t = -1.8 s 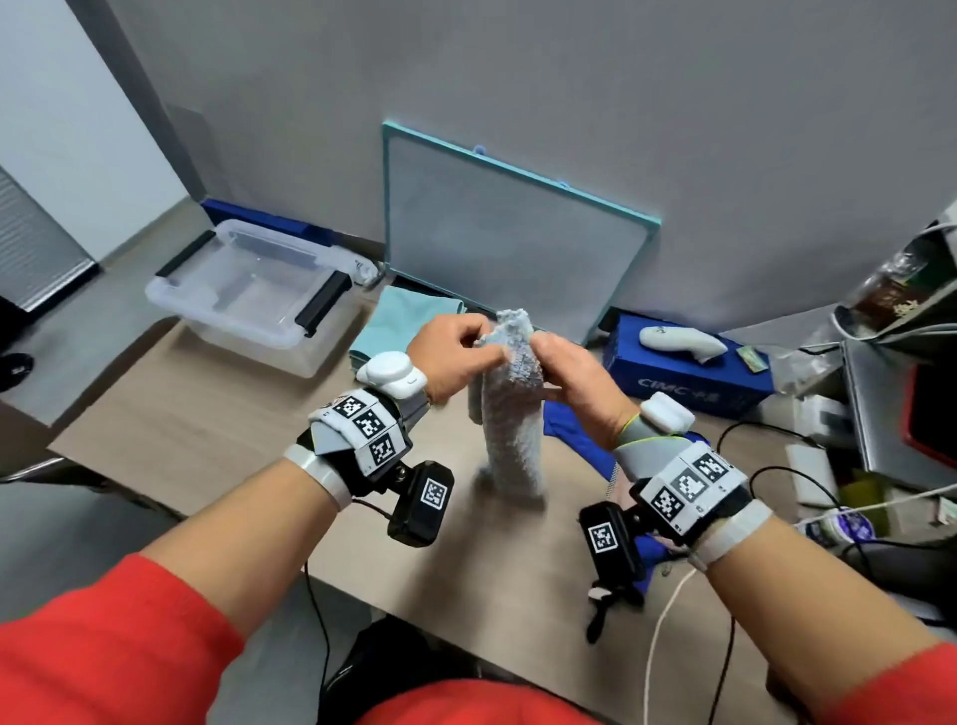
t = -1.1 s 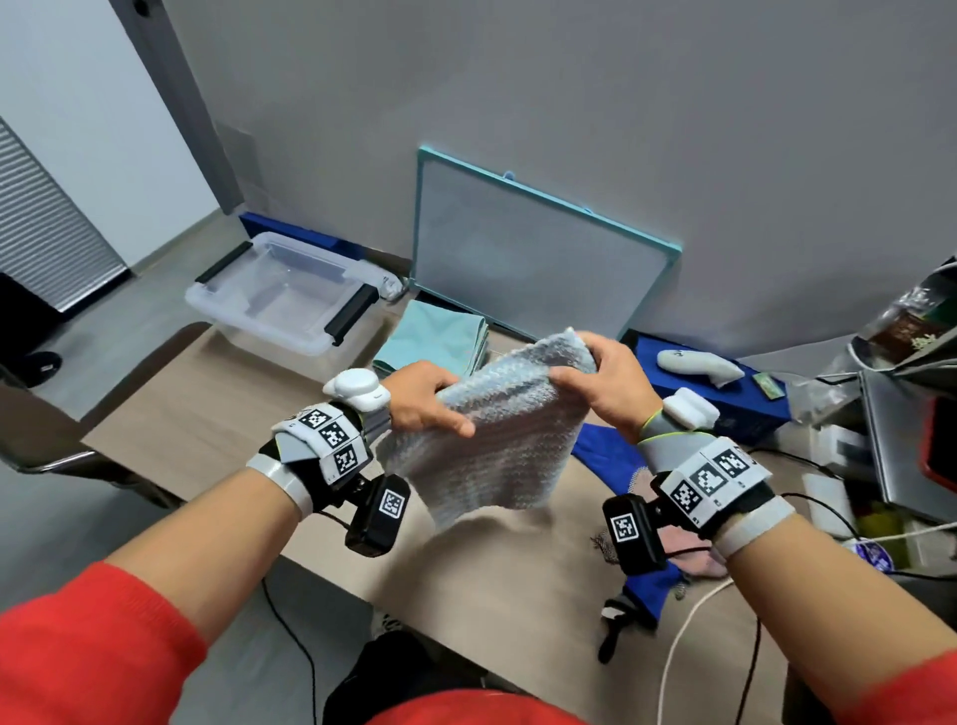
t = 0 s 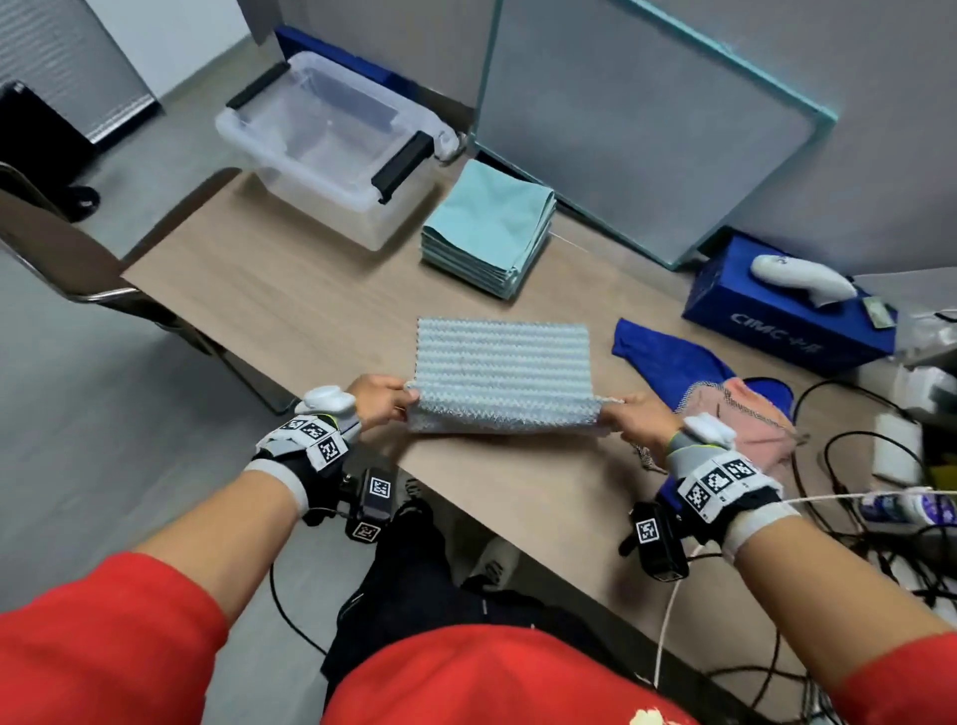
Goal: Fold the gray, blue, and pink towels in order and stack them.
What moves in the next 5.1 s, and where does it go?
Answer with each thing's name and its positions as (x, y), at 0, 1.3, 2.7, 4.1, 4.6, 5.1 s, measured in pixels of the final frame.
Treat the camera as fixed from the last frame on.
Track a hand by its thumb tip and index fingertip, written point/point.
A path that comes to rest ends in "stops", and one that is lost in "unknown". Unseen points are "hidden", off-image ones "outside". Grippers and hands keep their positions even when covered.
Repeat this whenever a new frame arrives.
gray zigzag-striped towel: (502, 377) (498, 346) (560, 349) (594, 260) stops
plain blue towel: (665, 359) (665, 359) (665, 359) (655, 347) (675, 353) (715, 281)
pink towel with checkered trim: (743, 420) (743, 420) (743, 420) (743, 420) (743, 420) (709, 457)
left hand: (415, 398)/(424, 399) (440, 354)/(410, 354) (562, 348)/(543, 354) (593, 300)/(592, 290) (659, 356)/(673, 350) (727, 260)/(735, 256)
right hand: (595, 416)/(598, 427) (544, 364)/(544, 357) (572, 359)/(582, 359) (650, 369)/(671, 362) (680, 371)/(685, 363) (723, 401)/(722, 393)

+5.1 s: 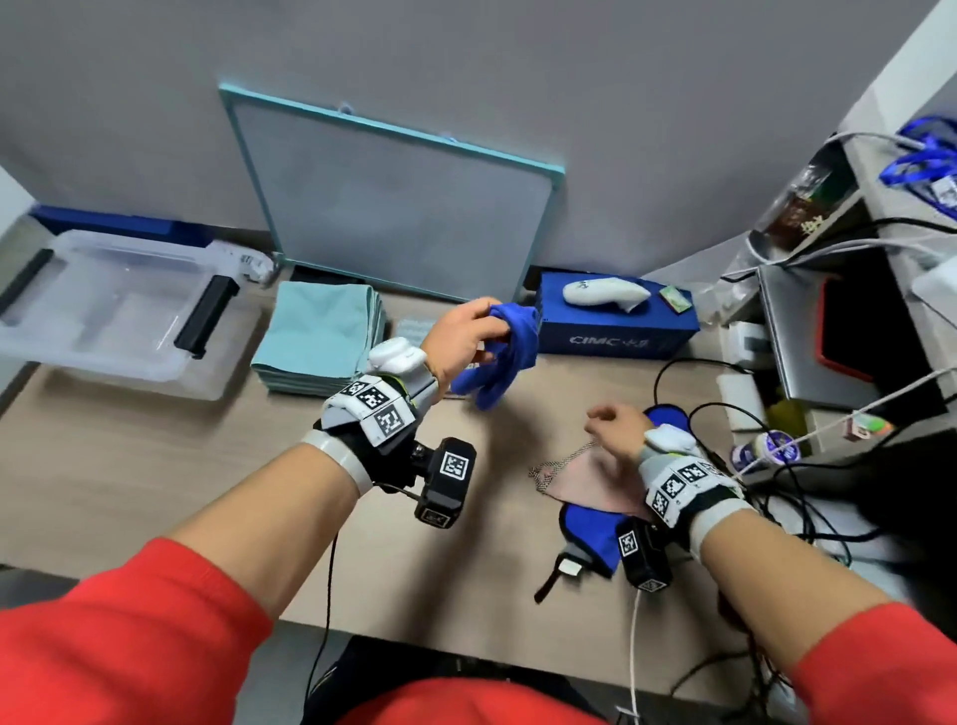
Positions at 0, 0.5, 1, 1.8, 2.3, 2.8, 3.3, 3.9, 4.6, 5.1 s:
plain blue towel: (504, 353) (436, 419) (410, 468) (311, 448) (319, 449) (331, 391) (369, 511) (374, 493) (372, 490) (379, 508)
pink towel with checkered trim: (595, 478) (647, 464) stops
left hand: (508, 330)/(515, 323) (419, 351)/(415, 331) (319, 414)/(310, 414) (227, 370)/(233, 397) (180, 425)/(172, 442) (155, 381)/(178, 388) (260, 528)/(257, 539) (276, 481)/(276, 488) (304, 514)/(277, 544) (303, 567)/(279, 581)
right hand: (583, 427)/(581, 418) (444, 349)/(414, 367) (394, 435)/(421, 456) (416, 409)/(391, 423) (439, 378)/(443, 387) (451, 326)/(457, 347) (476, 482)/(478, 492) (452, 429)/(452, 437) (459, 483)/(479, 496) (481, 519)/(494, 520)

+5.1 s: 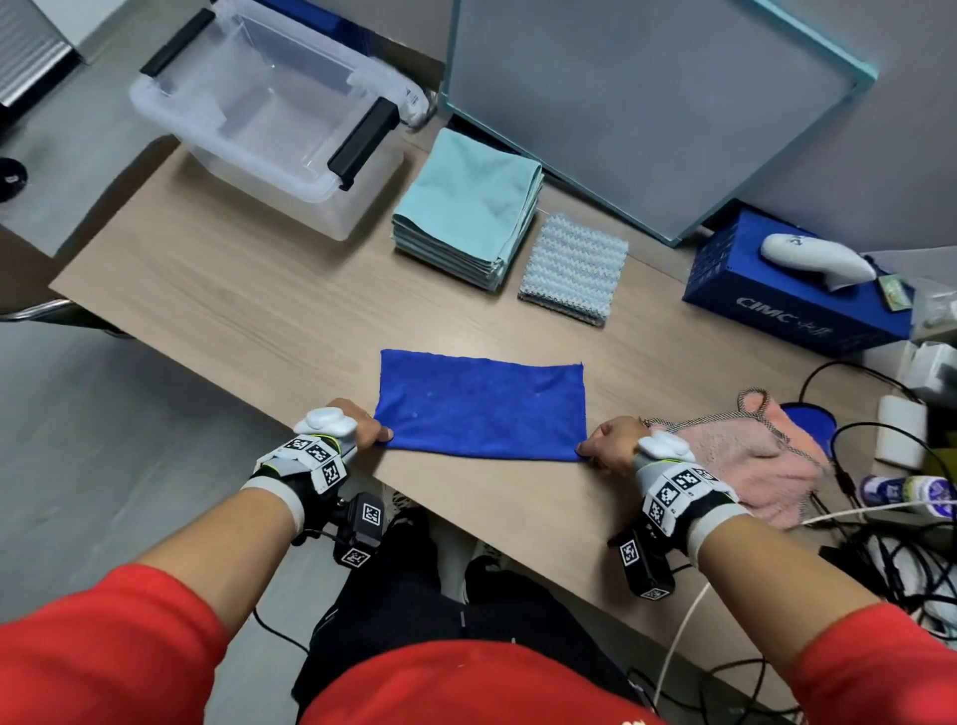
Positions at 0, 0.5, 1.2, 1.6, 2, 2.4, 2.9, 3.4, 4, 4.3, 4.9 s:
plain blue towel: (480, 405) (480, 408) (531, 414) (532, 413) (542, 414) (574, 363) (590, 281) (577, 265) (580, 259) stops
blue towel with black trim: (809, 426) (809, 426) (809, 426) (809, 426) (809, 426) (809, 426) (809, 426) (809, 426) (809, 426) (809, 426) (620, 444)
pink towel with checkered trim: (748, 465) (748, 465) (748, 465) (748, 465) (748, 465) (748, 465) (748, 465) (748, 465) (700, 455) (681, 455) (693, 408)
left hand: (396, 434)/(369, 438) (421, 411)/(384, 412) (525, 420)/(532, 405) (490, 418)/(484, 421) (526, 405)/(505, 404) (576, 349)/(584, 338) (564, 253)/(579, 240) (548, 261)/(542, 230) (612, 311)/(600, 290) (641, 396)/(631, 386) (611, 433)/(610, 436)
right hand: (577, 452)/(590, 458) (538, 412)/(536, 408) (504, 369)/(507, 394) (572, 407)/(566, 407) (590, 406)/(592, 408) (620, 382)/(604, 405) (627, 288)/(630, 275) (608, 304)/(619, 294) (748, 453)/(785, 432) (731, 431)/(742, 438) (752, 411)/(755, 401)

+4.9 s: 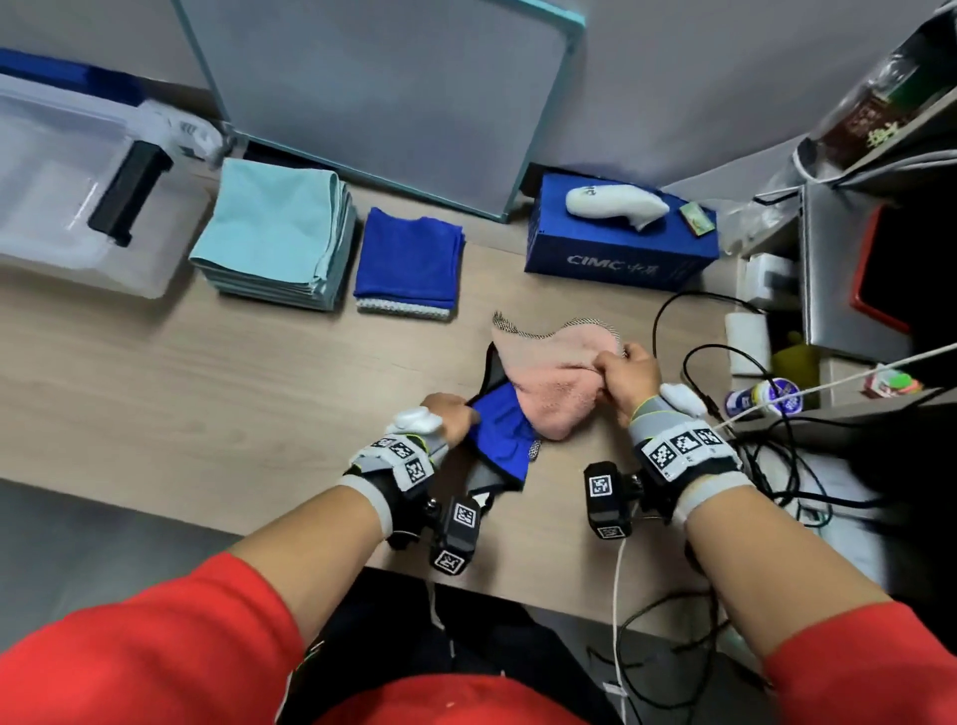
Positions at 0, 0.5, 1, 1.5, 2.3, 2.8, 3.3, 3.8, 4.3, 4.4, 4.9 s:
blue towel with black trim: (502, 428) (391, 368) (356, 359) (268, 378) (377, 380) (387, 432) (392, 424) (391, 424) (400, 417) stops
left hand: (472, 422)/(474, 425) (370, 316)/(383, 316) (276, 276)/(306, 275) (106, 301)/(101, 298) (208, 394)/(205, 400) (259, 464)/(256, 466) (289, 380)/(281, 383) (294, 371)/(272, 386) (306, 422)/(294, 419) (313, 406)/(292, 410) (311, 405)/(312, 403)
right hand: (596, 363)/(596, 354) (582, 341)/(597, 340) (333, 361)/(342, 311) (331, 404)/(355, 389) (452, 392)/(451, 400) (463, 477)/(464, 483) (457, 393)/(471, 393) (464, 381)/(484, 371) (452, 390)/(472, 386) (455, 395)/(483, 394) (443, 385)/(454, 391)

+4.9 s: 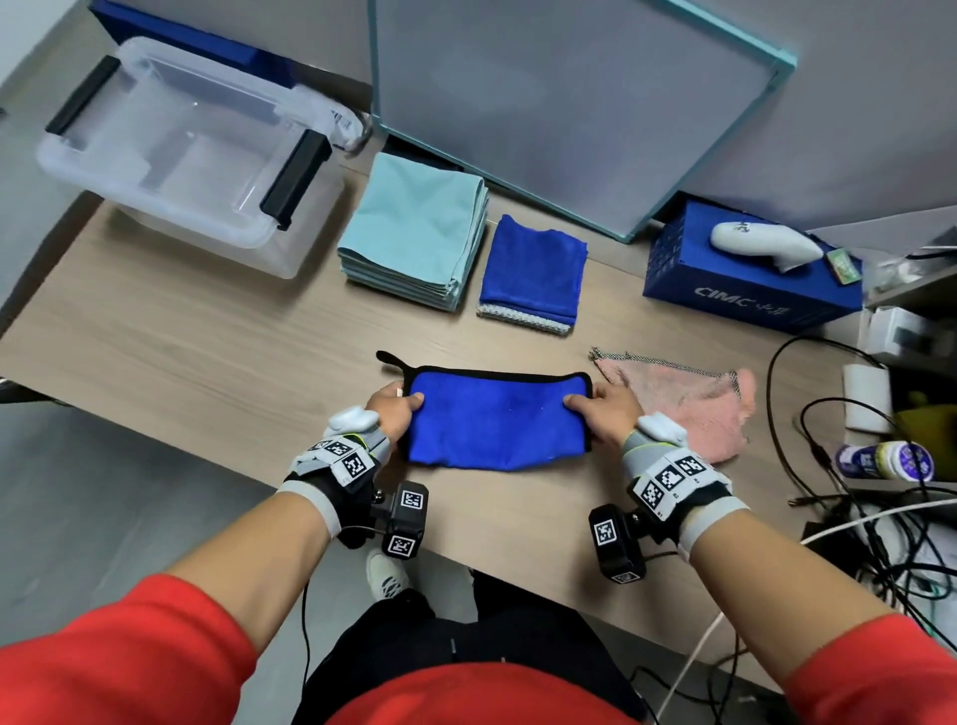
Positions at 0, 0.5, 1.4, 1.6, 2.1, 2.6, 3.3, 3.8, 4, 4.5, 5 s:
blue towel with black trim: (496, 419) (461, 412) (521, 373) (528, 365) (514, 382) (510, 385) (517, 387) (598, 297) (567, 265) (542, 260) (547, 260)
pink towel with checkered trim: (683, 404) (683, 404) (683, 404) (683, 404) (683, 404) (683, 404) (683, 404) (683, 404) (683, 404) (683, 404) (657, 429)
left hand: (425, 401)/(424, 398) (422, 369)/(430, 393) (487, 345)/(514, 374) (515, 369)/(512, 354) (496, 379)/(494, 376) (500, 386)/(497, 378) (502, 390)/(497, 379) (573, 283)/(581, 272) (539, 273)/(539, 252) (506, 279)/(485, 245) (550, 309)/(525, 275)
right hand: (562, 400)/(574, 408) (422, 412)/(420, 402) (549, 361)/(537, 358) (550, 377)/(558, 363) (545, 401)/(561, 418) (543, 418)/(552, 426) (551, 412)/(571, 418) (633, 293)/(592, 301) (604, 259)/(581, 269) (565, 291)/(575, 287) (672, 407)/(675, 409)

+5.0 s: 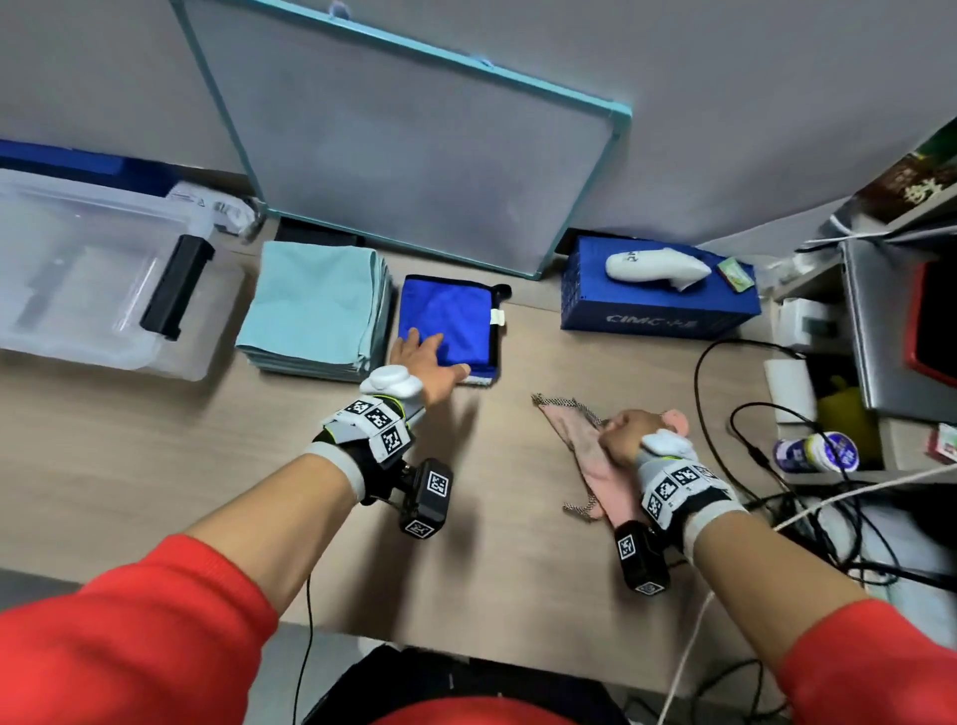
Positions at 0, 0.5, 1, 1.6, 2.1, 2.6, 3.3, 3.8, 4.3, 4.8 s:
blue towel with black trim: (450, 321) (430, 333) stops
pink towel with checkered trim: (598, 460) (571, 432) (436, 446) (357, 452) (377, 390) (395, 478) (393, 468) (390, 469) (393, 469) (426, 464)
left hand: (465, 367)/(438, 334) (525, 424)/(515, 345) (426, 436)/(440, 435) (226, 460)/(225, 449) (236, 440)/(230, 433) (290, 552)/(300, 535) (300, 454)/(292, 452) (327, 497)/(296, 501) (338, 480)/(315, 456) (359, 473)/(362, 473)
right hand: (603, 440)/(608, 440) (553, 417)/(555, 421) (422, 449)/(417, 395) (413, 456)/(426, 466) (455, 422)/(452, 439) (465, 544)/(467, 551) (446, 437)/(467, 446) (423, 469)/(417, 461) (416, 467)/(414, 472) (443, 465)/(440, 466)

